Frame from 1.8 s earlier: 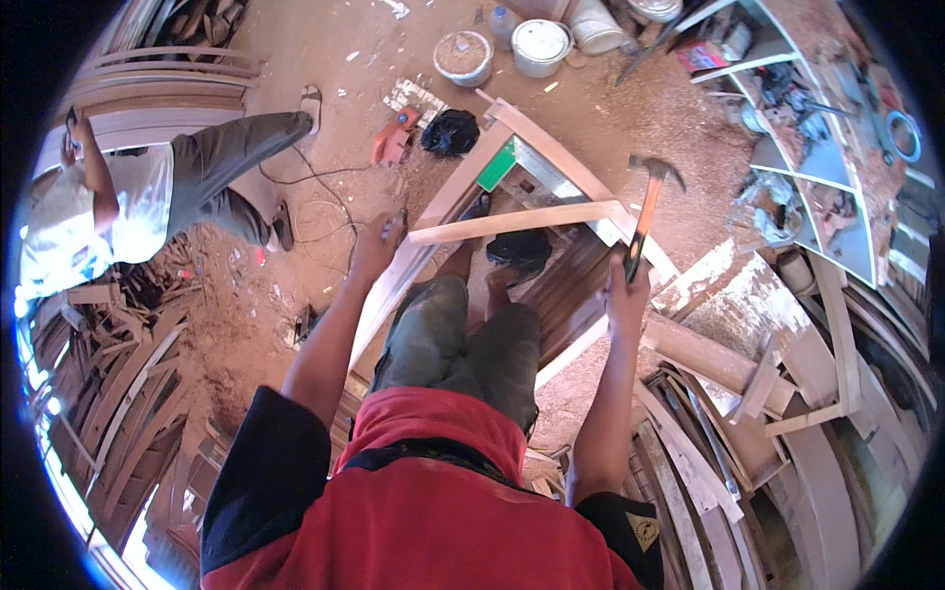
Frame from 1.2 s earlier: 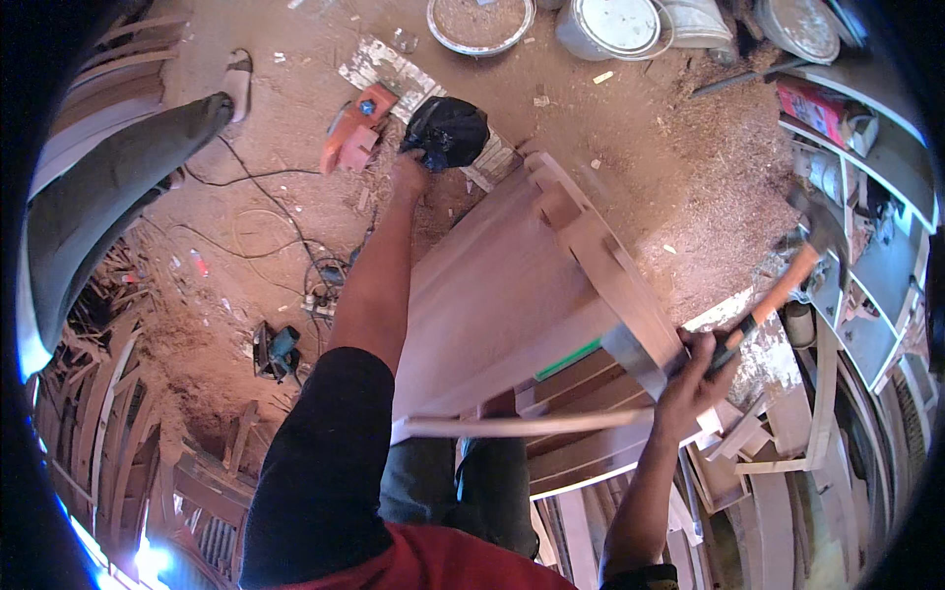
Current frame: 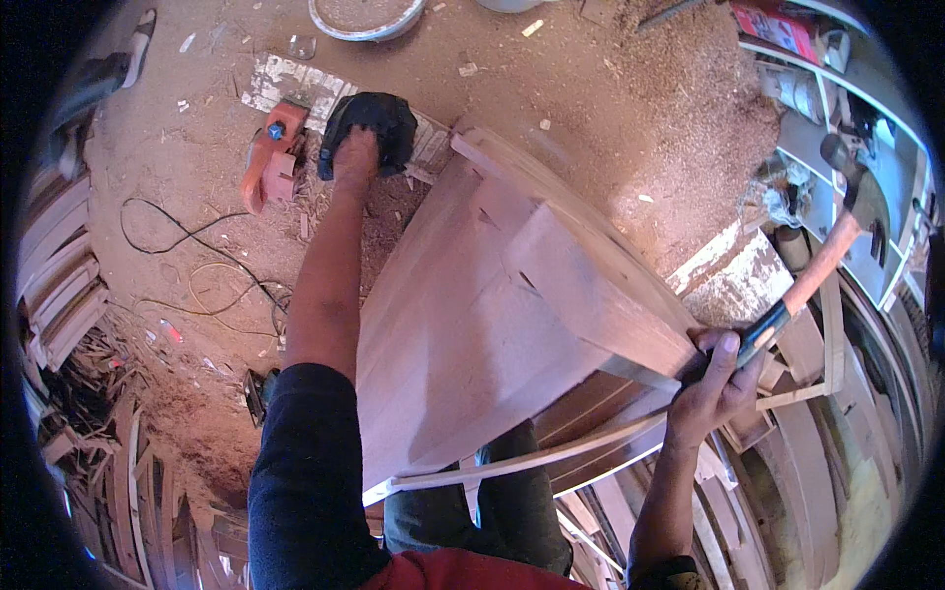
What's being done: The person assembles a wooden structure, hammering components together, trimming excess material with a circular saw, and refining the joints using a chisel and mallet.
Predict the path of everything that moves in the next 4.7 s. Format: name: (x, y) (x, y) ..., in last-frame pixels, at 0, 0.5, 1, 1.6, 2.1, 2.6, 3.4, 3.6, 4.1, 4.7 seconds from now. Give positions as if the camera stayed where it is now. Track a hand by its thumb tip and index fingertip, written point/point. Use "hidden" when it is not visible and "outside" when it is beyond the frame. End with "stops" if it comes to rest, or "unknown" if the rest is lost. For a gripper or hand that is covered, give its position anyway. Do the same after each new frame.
claw hammer with orange and black handle: (820, 265) (787, 231) (779, 387) (708, 417) (705, 413) (701, 420) (707, 421) (707, 426) (721, 400) (781, 352)
try square with green handle: (628, 370) (628, 370) (628, 370) (602, 356) (607, 358) (604, 358) (619, 361) (612, 356) (618, 377) (618, 377)
wooden frame with diagonal brace: (605, 302) (605, 302) (605, 302) (605, 302) (605, 302) (605, 302) (605, 302) (605, 302) (671, 301) (659, 271)
left hand: (368, 145)/(370, 133) (289, 212)/(298, 210) (563, 376)/(574, 346) (556, 347)/(536, 342) (555, 360)/(528, 359) (554, 359)/(532, 357) (571, 353)/(563, 320) (561, 344)/(563, 318) (587, 338)/(560, 284) (575, 166)/(517, 154)
right hand: (734, 336)/(724, 331) (713, 313)/(712, 298) (713, 435)/(721, 416) (668, 438)/(659, 425) (663, 431)/(652, 419) (664, 432)/(647, 423) (670, 429)/(658, 417) (670, 434)/(659, 421) (686, 412)/(679, 400) (743, 356)/(738, 351)

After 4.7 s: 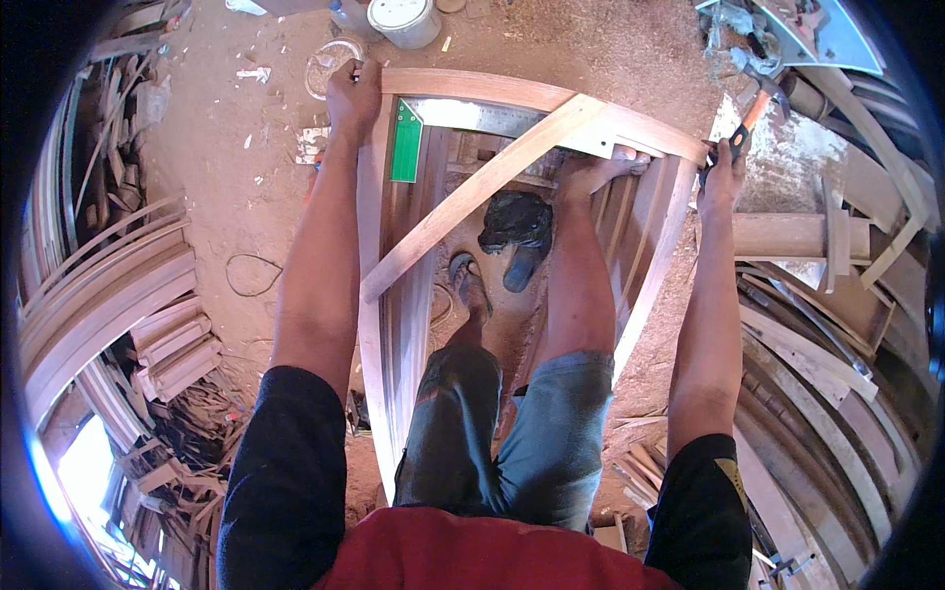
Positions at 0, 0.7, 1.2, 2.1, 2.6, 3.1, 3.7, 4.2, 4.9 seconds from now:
claw hammer with orange and black handle: (756, 111) (753, 109) outside (418, 16) outside outside (430, 33) (450, 6) (704, 75)
try square with green handle: (424, 114) (424, 114) (413, 119) (420, 115) (425, 116) (425, 125) (432, 131) (428, 131) (415, 120)
wooden frame with diagonal brace: (532, 94) (537, 95) (510, 96) (515, 99) (531, 105) stops
left hand: (373, 62)/(368, 78) (387, 78)/(347, 71) (421, 165)/(369, 149) (428, 173)/(375, 148) (429, 169)/(375, 149) (425, 176)/(369, 154) (427, 182)/(372, 161) (426, 181)/(368, 157) (420, 171)/(360, 131)
right hand: (721, 140)/(718, 143) (721, 135)/(719, 138) outside (482, 22)/(474, 11) outside outside (484, 40)/(466, 21) (487, 31)/(482, 20) (691, 145)/(695, 152)

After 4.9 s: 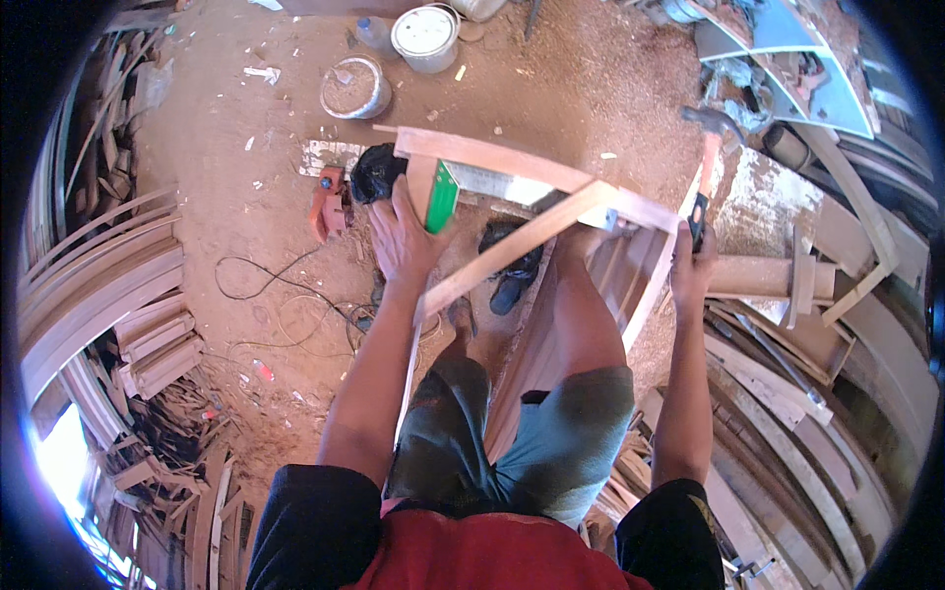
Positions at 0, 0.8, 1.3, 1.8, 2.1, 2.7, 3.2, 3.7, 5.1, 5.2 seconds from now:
claw hammer with orange and black handle: (707, 167) (705, 311) (712, 310) (712, 312) (710, 307) (707, 304) (700, 302) (696, 301) (744, 210) (738, 203)
try square with green handle: (458, 178) (469, 174) (473, 179) (473, 179) (462, 179) (470, 240) (613, 254) (632, 228) stops
left hand: (454, 222)/(403, 178) (460, 195)/(442, 172) (483, 241)/(477, 218) (442, 223)/(473, 203) (442, 206)/(451, 198) (467, 250)/(474, 248) (617, 274)/(614, 283) (635, 249)/(626, 253) (643, 253)/(632, 238) (644, 255)/(632, 237)
right hand: (685, 227)/(686, 229) (662, 321)/(662, 319) (664, 319)/(663, 321) (668, 320)/(660, 323) (666, 317)/(657, 321) (663, 317)/(655, 322) (657, 316)/(654, 318) (654, 316)/(647, 319) (758, 266)/(758, 251) (760, 255)/(757, 238)

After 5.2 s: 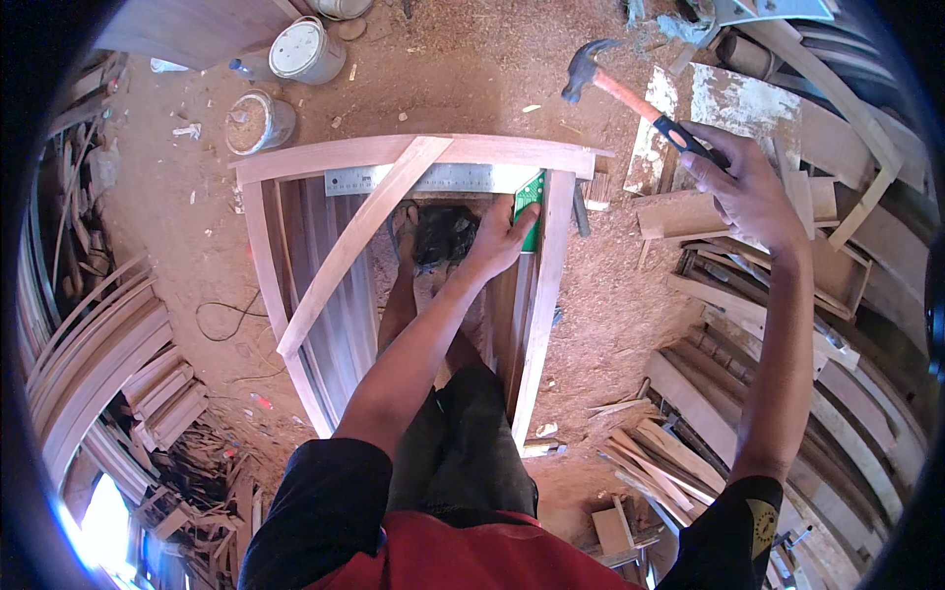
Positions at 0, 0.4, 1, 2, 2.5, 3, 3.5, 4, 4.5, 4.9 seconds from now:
claw hammer with orange and black handle: (628, 97) (599, 106) (593, 106) (589, 120) (626, 150) (581, 236) (562, 221) (567, 198) (539, 220) (538, 211)
try square with green handle: (512, 181) (517, 198) (516, 197) (522, 202) (520, 185) stops
left hand: (538, 208)/(525, 190) (541, 220)/(529, 209) (542, 219)/(526, 195) (546, 218)/(535, 203) (545, 209)/(530, 188) (426, 289)/(433, 287) (279, 379)/(282, 368) (357, 390)/(355, 381) (382, 409)/(389, 397) (292, 360)/(285, 355)
right hand: (684, 161)/(680, 139) (668, 145)/(654, 128) (670, 127)/(652, 114) (643, 123)/(630, 111) (610, 224)/(621, 224) (548, 296)/(562, 289) (539, 287)/(557, 271) (539, 266)/(551, 251) (526, 279)/(542, 256) (527, 273)/(541, 250)

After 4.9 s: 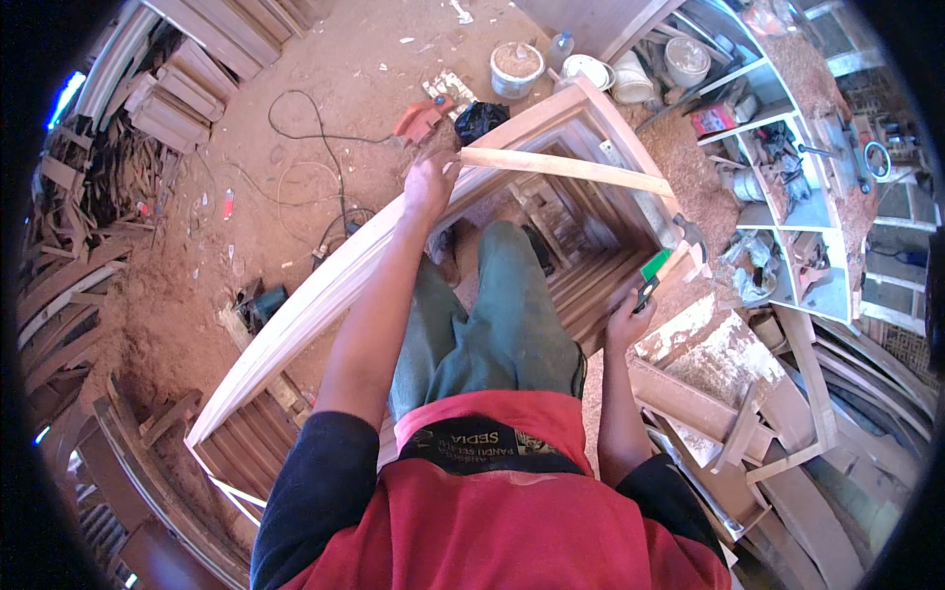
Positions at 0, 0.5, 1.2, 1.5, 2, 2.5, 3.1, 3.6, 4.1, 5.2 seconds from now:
claw hammer with orange and black handle: (670, 264) (666, 265) (533, 192) (530, 189) (536, 191) (536, 193) (494, 182) (502, 173) (529, 173) (546, 165)
right hand: (635, 290)/(642, 291) (634, 290)/(641, 291) (548, 252)/(562, 232) (544, 253)/(560, 225) (546, 252)/(562, 226) (548, 254)/(562, 229) (512, 232)/(524, 215) (515, 229)/(527, 208) (530, 233)/(540, 217) (516, 224)/(528, 206)

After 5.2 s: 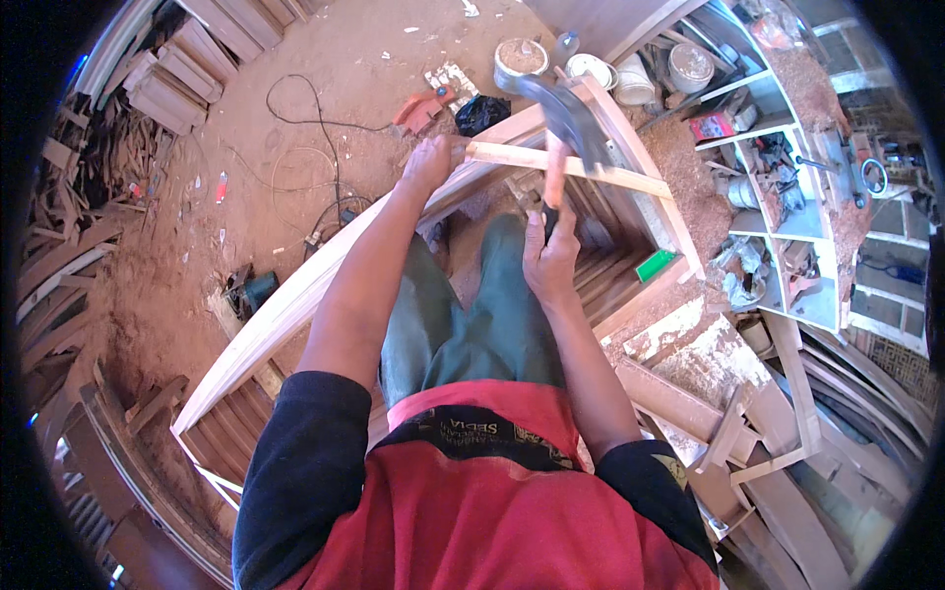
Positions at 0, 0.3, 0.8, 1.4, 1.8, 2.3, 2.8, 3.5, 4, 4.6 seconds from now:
claw hammer with orange and black handle: (557, 162) (569, 151) (556, 177) (513, 149) (526, 157) (651, 234) (694, 285) (689, 302) (683, 300) (456, 79)
try square with green handle: (656, 257) (656, 257) (656, 257) (656, 257) (656, 257) (656, 257) (656, 257) (595, 265) (538, 319) (391, 124)
left hand: (458, 157)/(447, 147) (465, 161)/(456, 146) (475, 167)/(465, 141) (438, 192)/(425, 165) (450, 192)/(434, 171) (442, 189)/(429, 160) (599, 266)/(599, 243) (587, 296)/(588, 288) (519, 352)/(503, 362) (390, 152)/(388, 145)
right hand: (524, 218)/(537, 202) (548, 204)/(559, 192) (535, 214)/(547, 204) (519, 205)/(531, 204) (527, 212)/(539, 211) (624, 267)/(631, 275) (654, 287)/(659, 291) (654, 297)/(657, 303) (649, 302)/(651, 308) (440, 112)/(447, 111)

